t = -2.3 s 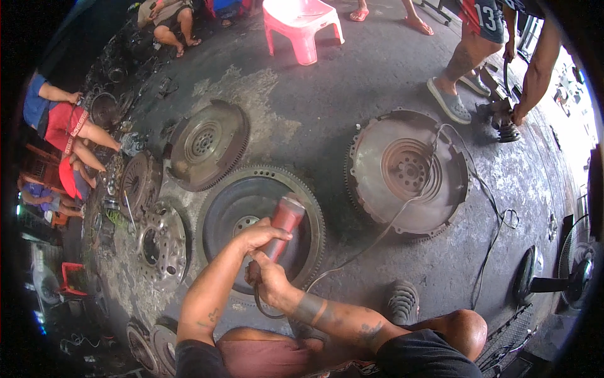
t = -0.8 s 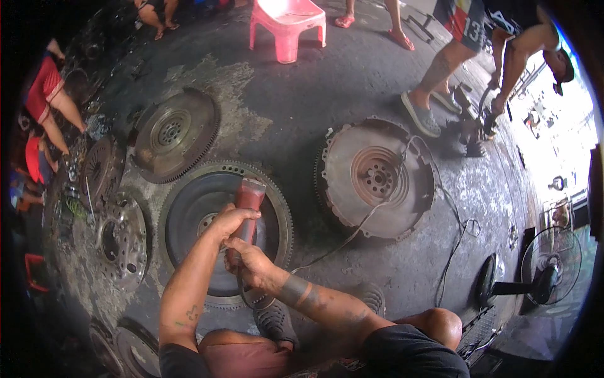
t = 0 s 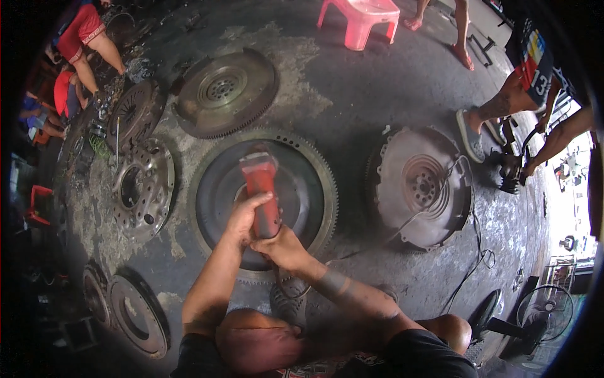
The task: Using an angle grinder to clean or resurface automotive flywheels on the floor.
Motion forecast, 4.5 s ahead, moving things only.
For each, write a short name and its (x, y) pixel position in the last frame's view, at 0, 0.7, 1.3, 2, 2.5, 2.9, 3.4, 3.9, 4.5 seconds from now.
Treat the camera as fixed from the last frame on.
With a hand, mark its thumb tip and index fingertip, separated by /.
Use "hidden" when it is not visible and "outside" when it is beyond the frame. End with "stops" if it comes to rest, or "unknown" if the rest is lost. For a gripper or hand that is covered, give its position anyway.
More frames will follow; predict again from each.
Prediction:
red corded angle grinder: (262, 195) (252, 237) (227, 260) (215, 242) (222, 205) (225, 189) (219, 205) (223, 194) (216, 216)
left hand: (267, 193)/(267, 190) (266, 242)/(255, 235) (231, 263)/(232, 254) (214, 238)/(224, 234) (228, 194)/(227, 197) (229, 175)/(227, 184) (220, 189)/(222, 203) (222, 180)/(224, 193) (213, 198)/(217, 202)
right hand: (253, 244)/(257, 241) (276, 290)/(281, 278) (258, 301)/(271, 276) (239, 278)/(255, 258) (245, 237)/(249, 236) (243, 212)/(247, 213) (239, 220)/(244, 220) (240, 207)/(245, 210) (235, 224)/(242, 226)

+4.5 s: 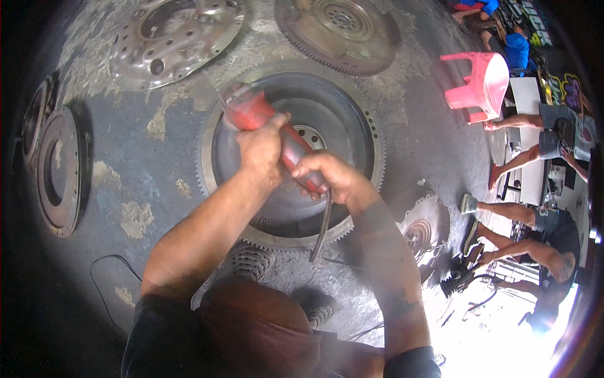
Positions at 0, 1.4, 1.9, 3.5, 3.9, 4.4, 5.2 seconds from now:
red corded angle grinder: (272, 135) (352, 119) (350, 120) (349, 121) (353, 138) (345, 175) (319, 204)
left hand: (286, 114)/(277, 118) (365, 108)/(348, 106) (365, 112)/(353, 109) (368, 111)/(352, 108) (368, 133)/(359, 133) (344, 189)/(345, 176) (316, 230)/(328, 207)
right hand: (297, 170)/(294, 173) (358, 144)/(346, 146) (354, 149)/(342, 150) (355, 148)/(347, 149) (341, 161)/(333, 160) (303, 177)/(299, 178) (268, 217)/(296, 211)

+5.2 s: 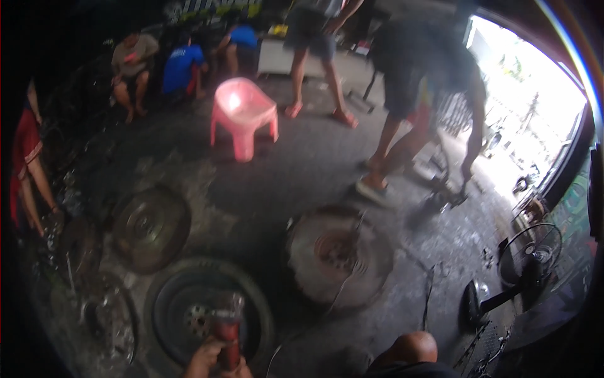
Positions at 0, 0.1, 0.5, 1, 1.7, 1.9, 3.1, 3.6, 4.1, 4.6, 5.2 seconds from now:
red corded angle grinder: (226, 333) (218, 327) (221, 352) (216, 361) (226, 332) (225, 332) (205, 300) (225, 323) (227, 327) (206, 295) (237, 332)
left hand: (234, 347)/(231, 329) (227, 344)/(222, 328) (221, 372)/(221, 349) outside/(212, 355) (222, 349)/(226, 322) (223, 349)/(227, 325) (213, 309)/(212, 293) (222, 338)/(225, 318) (226, 345)/(231, 326) (219, 291)/(210, 286) (252, 341)/(245, 329)
right hand: (218, 364)/(229, 346) (211, 369)/(223, 352) outside outside (193, 351)/(189, 347) (193, 350)/(189, 347) (190, 323)/(189, 325) (194, 342)/(191, 341) (196, 348)/(193, 348) (204, 314)/(201, 317) (217, 352)/(216, 355)

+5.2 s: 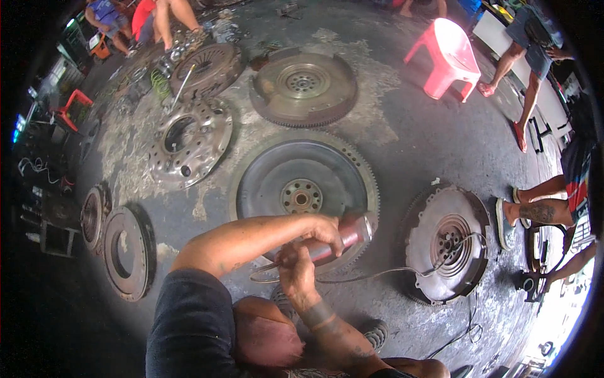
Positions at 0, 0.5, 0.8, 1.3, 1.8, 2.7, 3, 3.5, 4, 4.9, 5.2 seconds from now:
red corded angle grinder: (330, 240) (316, 217) (295, 227) (302, 228) (294, 218) (299, 232) (291, 225) (277, 232) (285, 235) (273, 232) (271, 221)
left hand: (338, 258)/(334, 241) (320, 240)/(315, 202) (308, 226)/(305, 215) (311, 225)/(320, 225) (308, 229)/(314, 220) (299, 238)/(314, 241) (284, 227)/(303, 225) (291, 234)/(304, 233) (298, 234)/(302, 231) (282, 228)/(293, 225) (276, 217)/(285, 215)
right hand: (296, 243)/(291, 244) (289, 270)/(306, 253) (330, 276)/(337, 249) (331, 270)/(337, 251) (320, 263)/(328, 230) (313, 260)/(321, 239) (315, 256)/(318, 237) (300, 265)/(309, 240) (318, 262)/(310, 238) (313, 252)/(298, 236) (305, 241)/(289, 224)

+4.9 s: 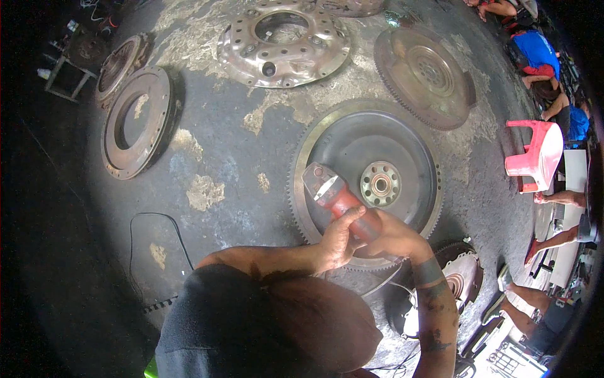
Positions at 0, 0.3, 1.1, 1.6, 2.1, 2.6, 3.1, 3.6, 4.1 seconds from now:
red corded angle grinder: (342, 201) (347, 190) (347, 179) (374, 158) (331, 180) (298, 194) (307, 230) (340, 245) (365, 229)
left hand: (360, 209)/(364, 208) (359, 192)/(362, 191) (353, 179)/(360, 181) (376, 158)/(384, 156) (325, 196)/(334, 163) (284, 231)/(297, 201) (294, 254)/(304, 236) (338, 270)/(344, 252) (366, 248)/(366, 232)
right hand: (371, 249)/(361, 220) (373, 236)/(361, 204) (372, 222)/(358, 192) (362, 198)/(383, 174) (308, 253)/(356, 209) (301, 266)/(306, 244) (283, 266)/(279, 253) (286, 262)/(287, 241) (312, 250)/(313, 249)

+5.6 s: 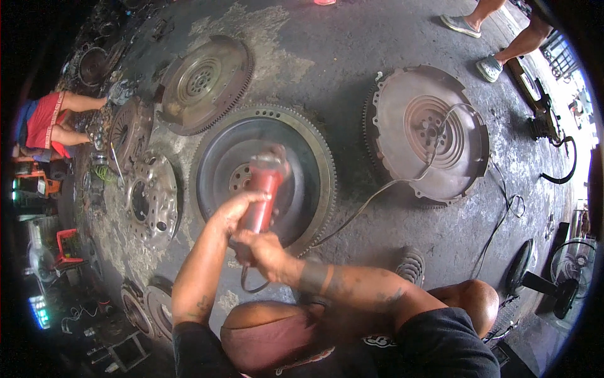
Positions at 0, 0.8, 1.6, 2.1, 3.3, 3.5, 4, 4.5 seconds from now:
red corded angle grinder: (261, 198) (262, 192) (231, 178) (238, 179) (219, 198) (223, 192) (243, 183) (251, 185)
left hand: (266, 196)/(269, 193) (272, 188)/(273, 189) (236, 161)/(241, 162) (246, 165)/(250, 166) (225, 188)/(228, 189) (230, 179)/(233, 179) (253, 176)/(254, 176) (264, 178)/(262, 177)
right hand: (235, 231)/(238, 241) (239, 220)/(239, 226) (226, 200)/(228, 204) (226, 204)/(226, 209) (213, 229)/(215, 234) (216, 219)/(216, 225) (231, 213)/(230, 219) (237, 213)/(234, 218)

